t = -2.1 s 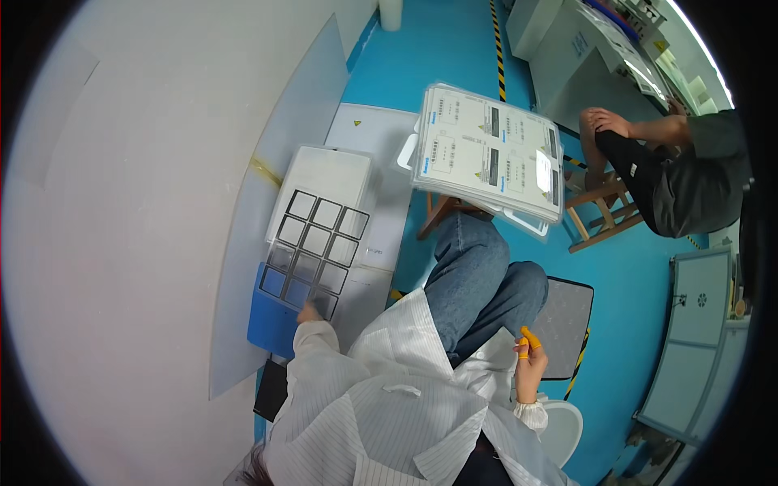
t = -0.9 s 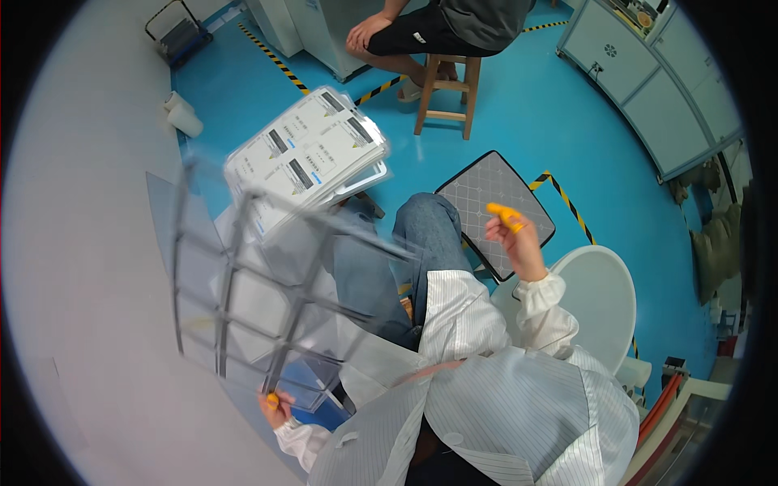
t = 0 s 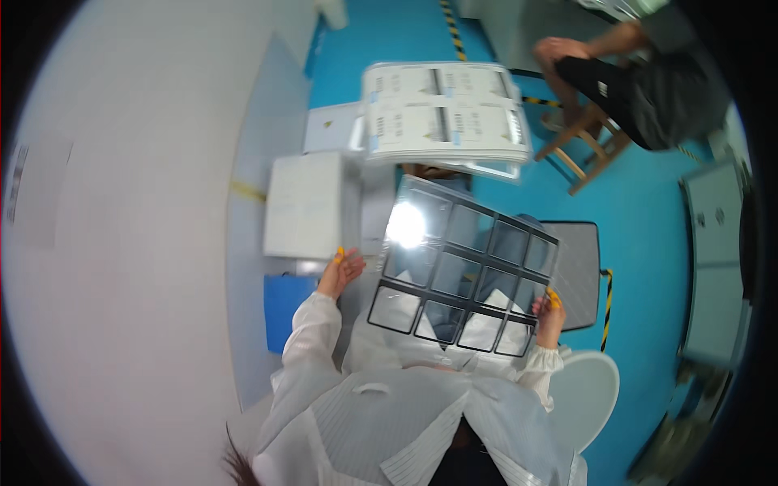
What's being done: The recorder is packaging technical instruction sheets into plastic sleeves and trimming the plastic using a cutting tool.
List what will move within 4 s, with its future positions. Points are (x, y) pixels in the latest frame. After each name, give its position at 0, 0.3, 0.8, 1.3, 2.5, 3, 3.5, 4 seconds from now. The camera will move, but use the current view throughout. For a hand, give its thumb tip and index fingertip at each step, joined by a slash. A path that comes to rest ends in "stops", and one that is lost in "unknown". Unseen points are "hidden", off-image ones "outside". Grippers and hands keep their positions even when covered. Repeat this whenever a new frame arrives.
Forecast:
clear sheet with black grid: (464, 273) (458, 265) (456, 264) (455, 261) (461, 259) (454, 256) (324, 273) (324, 273)
stack of printed instruction sheets: (305, 204) (305, 204) (305, 204) (294, 206) (319, 207) (311, 205) (291, 222) (278, 250)
left hand: (346, 254)/(359, 252) (312, 265)/(318, 272) (313, 253)/(322, 258) (313, 250)/(318, 258) (339, 252)/(347, 249) (334, 250)/(337, 246) (313, 254)/(318, 250) (307, 271)/(314, 267)
right hand: (555, 295)/(547, 290) (556, 296)/(547, 291) (558, 297)/(549, 293) (554, 295)/(545, 291) (555, 296)/(546, 292) (552, 293)/(551, 288) (487, 230)/(497, 198) (322, 273)/(315, 260)

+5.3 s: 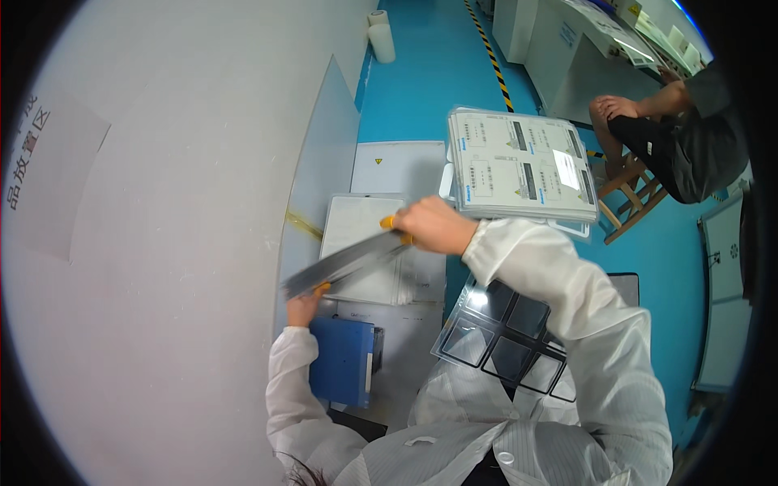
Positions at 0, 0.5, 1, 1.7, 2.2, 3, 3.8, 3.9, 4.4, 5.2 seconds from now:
stack of printed instruction sheets: (349, 261) outside (582, 299) (541, 327) (535, 321) (542, 314) (550, 322) (552, 326) (533, 321) (529, 313)
left hand: (318, 288)/(315, 280) (246, 457)/(146, 425) (484, 359)/(460, 330) (496, 380)/(496, 366) (421, 357)/(427, 357) (460, 268)/(464, 271) (484, 285)/(480, 270) (483, 293)/(478, 277) (471, 294)/(467, 289) (538, 346)/(557, 326)

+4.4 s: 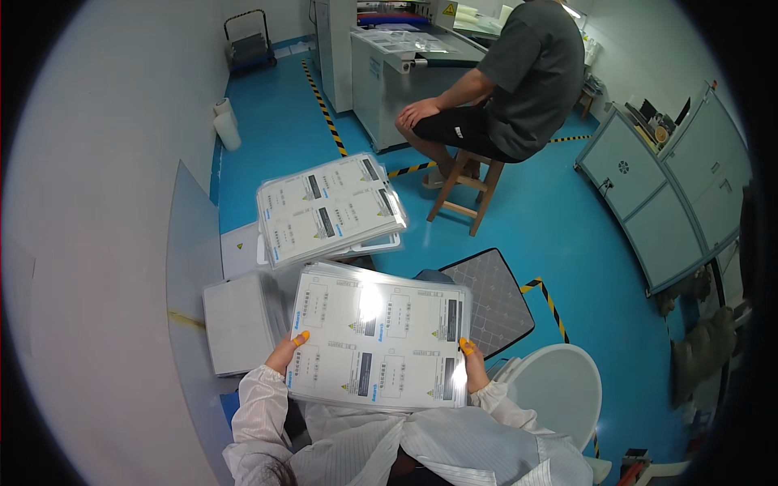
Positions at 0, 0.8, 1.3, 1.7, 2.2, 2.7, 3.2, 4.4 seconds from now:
left hand: (307, 333)/(311, 330) (385, 357)/(393, 333) (292, 380)/(288, 365) (292, 359)/(294, 355) (294, 369)/(296, 366) (296, 373)/(297, 372) (299, 374)/(302, 372) (303, 377)/(306, 374)
right hand: (462, 343)/(453, 341) (426, 309)/(426, 288) (427, 308)/(428, 288) (332, 365)/(327, 354) (322, 350)/(330, 343) (320, 359)/(323, 353) (317, 377)/(320, 370) (316, 385)/(317, 379)

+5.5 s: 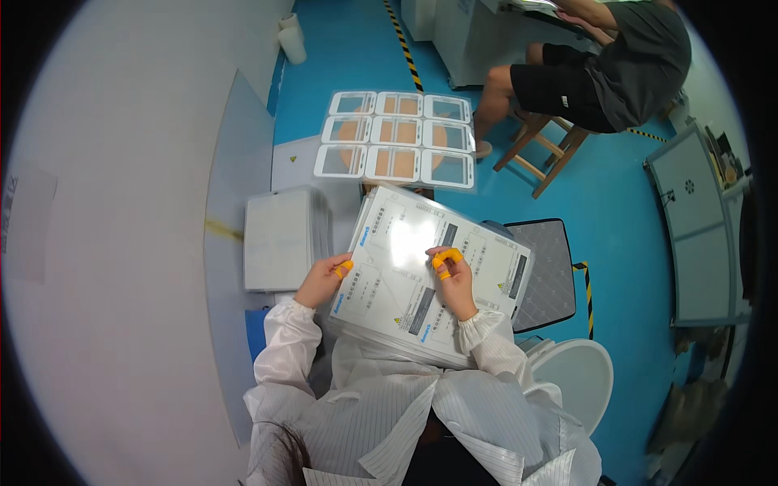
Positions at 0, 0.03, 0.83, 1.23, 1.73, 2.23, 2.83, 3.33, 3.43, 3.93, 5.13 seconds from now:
printed instruction sheet: (430, 272) (431, 271) (405, 125) (401, 127) (398, 131) stops
printed instruction sheet: hidden hidden (432, 271) (432, 271) (432, 271) (419, 260) (419, 259) (416, 259) (415, 259) (415, 260) (425, 267)
clear plastic film: hidden hidden (621, 328) (569, 362) (501, 280) (448, 280) (440, 298) (440, 297) (439, 297) (443, 297) (471, 291)
left hand: (344, 270)/(352, 260) (348, 265)/(354, 255) (331, 141)/(333, 135) (333, 140)/(331, 133) (321, 158)/(322, 153) (327, 288)/(333, 281) (336, 286)/(336, 277) (333, 286)/(336, 277) (332, 286)/(336, 276) (332, 286)/(336, 275) (327, 295)/(336, 285)
right hand: (440, 261)/(438, 257) (441, 259)/(439, 256) (647, 393)/(646, 389) (660, 340)/(657, 323) (464, 277)/(458, 274) (354, 272)/(356, 266) (340, 311)/(345, 293) (335, 313)/(345, 292) (338, 309)/(348, 290) (340, 309)/(348, 295) (420, 247)/(414, 246)

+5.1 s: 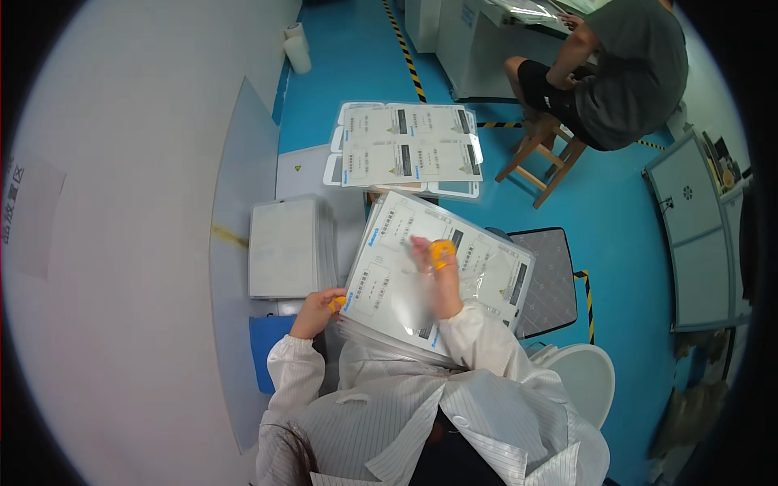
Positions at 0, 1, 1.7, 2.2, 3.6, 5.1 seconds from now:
printed instruction sheet: (438, 275) (424, 136) (406, 141) (402, 146) (402, 146) hidden
printed instruction sheet: hidden (437, 279) (437, 279) (430, 263) (437, 261) (414, 133)
clear plastic film: (480, 298) (603, 296) (551, 320) (486, 279) (473, 286) (588, 303)
left hand: (341, 302)/(349, 292) (338, 157)/(340, 150) (350, 170)/(351, 164) (345, 285)/(346, 279) (346, 296)/(354, 289) (344, 144)/(343, 139)
right hand: (432, 256)/(427, 254) (644, 358)/(638, 361) (596, 296)/(578, 281) (377, 278)/(378, 274) (373, 293)/(374, 288) (655, 352)/(651, 353)

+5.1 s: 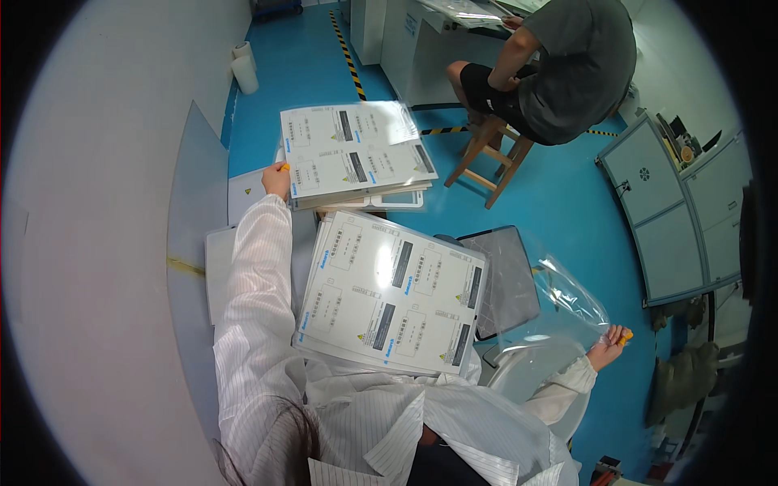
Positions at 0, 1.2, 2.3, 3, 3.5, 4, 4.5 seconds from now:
printed instruction sheet: (394, 292) (385, 288) (389, 282) (381, 286) (384, 278) (356, 152) (355, 158)
clear plastic film: (550, 298) (446, 288) (440, 301) (433, 292) (460, 285) (595, 286) (556, 321)
left hand: (288, 167)/(286, 162) (298, 315)/(300, 308) (296, 323)/(297, 320) (290, 318)/(297, 312) (313, 258)/(317, 251) (279, 172)/(280, 164) (286, 171)/(283, 168)
right hand: (628, 334)/(623, 336) (337, 283)/(337, 285) (320, 310)/(327, 301) (372, 269)/(369, 267) (431, 258)/(422, 253) (629, 361)/(628, 358) (634, 335)/(629, 322)

